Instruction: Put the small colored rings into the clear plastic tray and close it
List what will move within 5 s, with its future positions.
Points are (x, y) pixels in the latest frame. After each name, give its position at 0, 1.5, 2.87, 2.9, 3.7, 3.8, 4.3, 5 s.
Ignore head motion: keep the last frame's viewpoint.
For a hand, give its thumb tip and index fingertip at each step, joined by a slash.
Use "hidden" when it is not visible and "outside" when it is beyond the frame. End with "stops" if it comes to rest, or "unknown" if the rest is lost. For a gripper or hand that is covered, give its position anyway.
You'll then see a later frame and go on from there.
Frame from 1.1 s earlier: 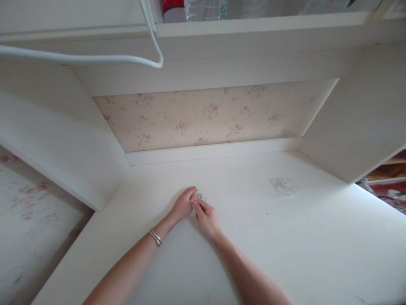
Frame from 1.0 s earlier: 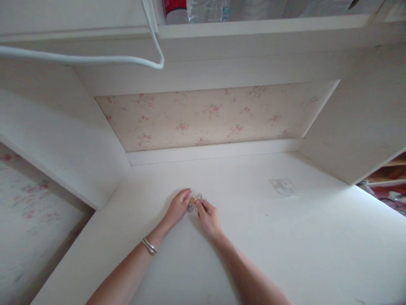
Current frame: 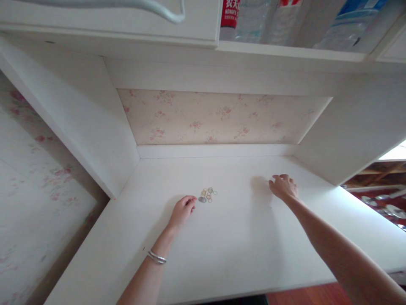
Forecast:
clear plastic compartment tray: (283, 182) (210, 208) (215, 213) (217, 212) (248, 194) (249, 191) stops
clear plastic lid: (283, 180) (210, 206) (218, 210) (219, 210) (275, 193) stops
left hand: (195, 200)/(197, 199) (209, 216)/(202, 193) (220, 225)/(217, 202) (222, 225)/(218, 202) (251, 201)/(241, 183) (252, 200)/(243, 183) (229, 197)/(229, 193) (197, 203)/(200, 202)
right hand: (268, 180)/(270, 177) (209, 213)/(213, 198) (218, 215)/(215, 204) (220, 215)/(217, 204) (286, 186)/(284, 190) (284, 183)/(282, 187) (280, 190)/(281, 188) (206, 202)/(202, 197)

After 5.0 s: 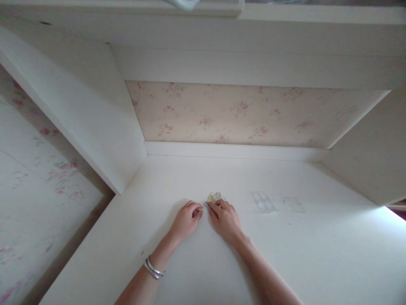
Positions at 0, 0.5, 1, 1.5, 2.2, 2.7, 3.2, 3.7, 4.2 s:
dark gray-blue ring: hidden (205, 205) (203, 202) (206, 209) (205, 215) (204, 223) stops
left hand: (202, 210)/(205, 209) (204, 214)/(208, 207) (204, 213)/(206, 205) (203, 212)/(205, 208) (206, 217)/(206, 219) (204, 225)/(205, 228) (198, 211)/(199, 211) (198, 213)/(199, 213) (201, 214)/(202, 215)
right hand: (212, 209)/(208, 204) (220, 206)/(215, 201) (216, 211)/(214, 208) (224, 205)/(219, 202) (221, 208)/(216, 207) (222, 208)/(220, 207) (218, 215)/(215, 215) (209, 230)/(202, 228) (209, 229)/(202, 229)

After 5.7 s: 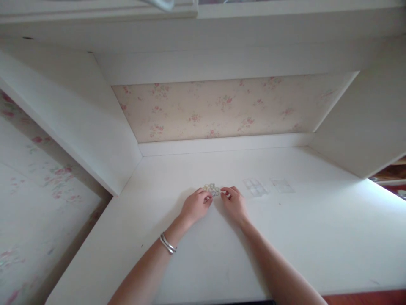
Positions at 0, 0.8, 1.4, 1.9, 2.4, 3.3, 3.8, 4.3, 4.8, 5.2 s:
left hand: (211, 198)/(212, 199) (210, 195)/(212, 197) (197, 214)/(202, 216) (197, 213)/(202, 213) (187, 213)/(196, 206) (190, 210)/(196, 205) (202, 197)/(205, 196) (211, 187)/(211, 188) (214, 184)/(215, 187) (211, 184)/(212, 185)
right hand: (224, 193)/(220, 190) (221, 197)/(217, 195) (221, 196)/(218, 198) (221, 193)/(218, 194) (203, 212)/(199, 215) (207, 209)/(203, 211) (224, 196)/(220, 197) stops

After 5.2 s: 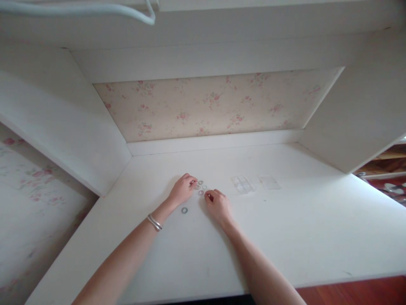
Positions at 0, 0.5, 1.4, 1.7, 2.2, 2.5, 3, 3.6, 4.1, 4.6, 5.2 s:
light green ring: (194, 182) (175, 208) (178, 212) stops
left hand: (196, 182)/(198, 183) (171, 210)/(176, 211) (171, 215)/(179, 212) (166, 209)/(174, 204) (166, 208)/(172, 205) (166, 208)/(172, 206) (181, 198)/(185, 199) (201, 183)/(201, 183) (201, 185)/(201, 187) (190, 181)/(191, 182) (175, 206)/(177, 209)
right hand: (208, 196)/(204, 197) (207, 196)/(204, 191) (205, 196)/(203, 196) (196, 201)/(195, 201) (177, 213)/(175, 213) (181, 209)/(180, 210) (211, 188)/(209, 189) (210, 189)/(206, 190) (209, 190)/(206, 191) stops

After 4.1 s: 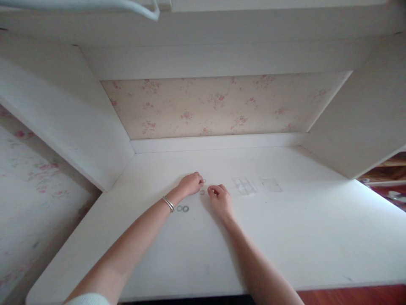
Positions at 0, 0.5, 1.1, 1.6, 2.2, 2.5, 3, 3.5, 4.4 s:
left hand: (203, 184)/(203, 186) (192, 180)/(193, 181) (177, 204)/(179, 207) (176, 205)/(179, 207) (179, 213)/(182, 208) (179, 211)/(182, 208) (180, 212)/(182, 212) (179, 213)/(182, 211) (170, 198)/(173, 199)
right hand: (211, 190)/(207, 190) (210, 188)/(207, 190) (208, 190)/(206, 191) (207, 191)/(206, 192) (203, 197)/(201, 195) (203, 197)/(202, 197) (204, 196)/(202, 196) stops

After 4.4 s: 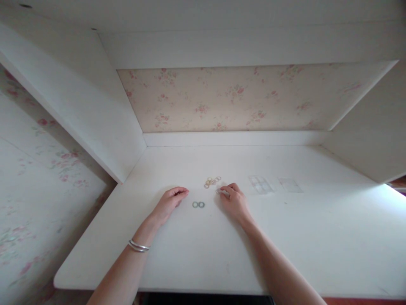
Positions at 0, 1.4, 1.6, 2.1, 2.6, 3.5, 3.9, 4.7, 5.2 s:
pale pink ring: hidden hidden (227, 185) (210, 202) (207, 204) (207, 204) (207, 204) (207, 204) hidden
left hand: (189, 193)/(189, 194) (188, 194)/(190, 194) (188, 194)/(190, 194) (188, 193)/(190, 195) (189, 194)/(190, 194) (189, 194)/(190, 195) (189, 194)/(191, 195) (210, 196)/(211, 199) (216, 193)/(217, 198)
right hand: (224, 194)/(219, 191) (228, 188)/(226, 189) (228, 188)/(226, 188) (213, 205)/(210, 205) (211, 206)/(208, 207) (224, 194)/(221, 194) (211, 206)/(207, 207) (229, 188)/(225, 189) (230, 195)/(220, 189)

